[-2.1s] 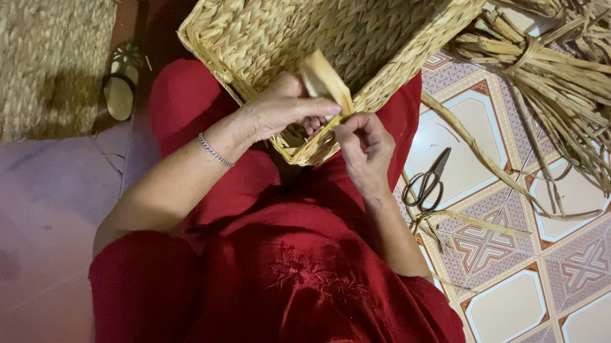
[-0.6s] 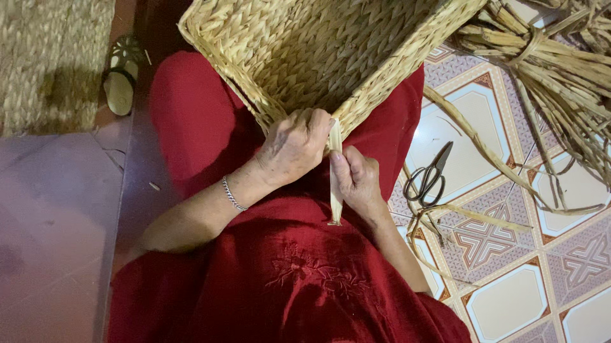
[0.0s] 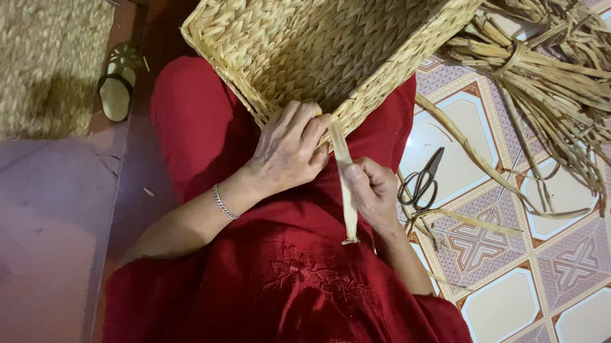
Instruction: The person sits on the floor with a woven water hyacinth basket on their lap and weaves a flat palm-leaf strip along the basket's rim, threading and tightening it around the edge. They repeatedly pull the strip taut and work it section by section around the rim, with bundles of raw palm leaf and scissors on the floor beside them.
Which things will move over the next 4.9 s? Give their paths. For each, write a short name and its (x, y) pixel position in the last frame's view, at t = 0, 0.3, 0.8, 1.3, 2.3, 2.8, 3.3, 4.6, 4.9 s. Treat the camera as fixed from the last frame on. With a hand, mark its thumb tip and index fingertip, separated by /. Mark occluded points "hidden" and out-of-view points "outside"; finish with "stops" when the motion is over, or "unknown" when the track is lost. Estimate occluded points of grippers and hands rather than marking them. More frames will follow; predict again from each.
flat palm-leaf weaving strip: (347, 181) (309, 81) (296, 71) (296, 75) (312, 103) (313, 105) (324, 144) (330, 172) (325, 181)
left hand: (321, 139)/(324, 119) (323, 115)/(309, 122) (289, 51)/(255, 1) (276, 63)/(278, 50) (315, 131)/(316, 119) (314, 126)/(320, 108) (319, 126)/(320, 118) (314, 142)/(311, 138) (310, 148)/(322, 123)
right hand: (348, 167)/(346, 182) (346, 136)/(340, 133) (332, 119)/(338, 97) (321, 136)/(347, 92) (323, 134)/(348, 121) (319, 140)/(332, 130) (340, 171)/(345, 172) (326, 170)/(337, 185) (324, 178)/(334, 192)

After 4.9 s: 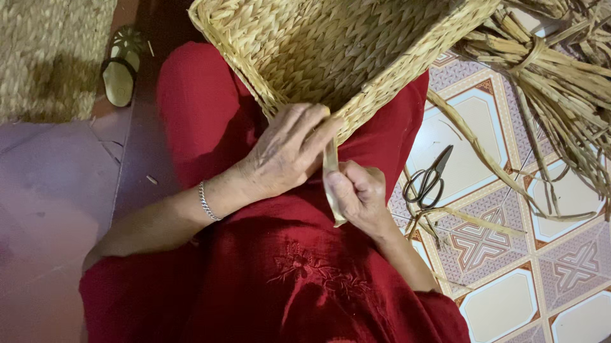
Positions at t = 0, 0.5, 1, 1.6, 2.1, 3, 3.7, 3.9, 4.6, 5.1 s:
flat palm-leaf weaving strip: (331, 176) (283, 87) (302, 78) (313, 102) (311, 110) (325, 128) (328, 151) (326, 152) (329, 162) (299, 170)
left hand: (317, 142)/(332, 117) (307, 103)/(307, 97) (292, 83)/(296, 55) (312, 105)/(322, 98) (318, 129)/(317, 118) (316, 127)/(323, 110) (328, 138)/(322, 112) (334, 129)/(327, 113) (336, 121)/(322, 123) (313, 144)/(318, 120)
right hand: (330, 173)/(340, 187) (333, 119)/(337, 106) (325, 132)/(337, 101) (323, 131)/(338, 101) (324, 133)/(339, 128) (335, 147)/(340, 149) (328, 162)/(329, 155) (322, 155)/(326, 169) (327, 166)/(335, 185) (309, 176)/(316, 187)

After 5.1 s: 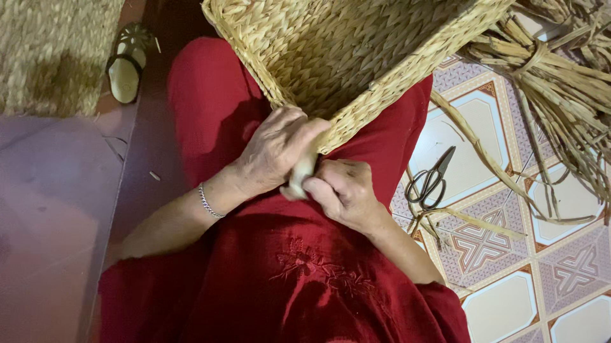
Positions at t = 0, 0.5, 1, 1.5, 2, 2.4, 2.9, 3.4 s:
flat palm-leaf weaving strip: (305, 167) (304, 103) (320, 116) (322, 107) (316, 118) stops
left hand: (318, 141)/(324, 117) (301, 96)/(301, 44) (300, 112)/(299, 101) (302, 91)/(308, 92) (305, 129)/(305, 116) (312, 128)/(322, 109) (311, 131)/(321, 109) (318, 131)/(334, 105)
right hand: (315, 172)/(320, 184) (333, 124)/(338, 102) (321, 138)/(345, 99) (321, 137)/(337, 124) (316, 143)/(319, 135) (316, 143)/(320, 135) (316, 144)/(326, 136) (321, 141)/(330, 138)

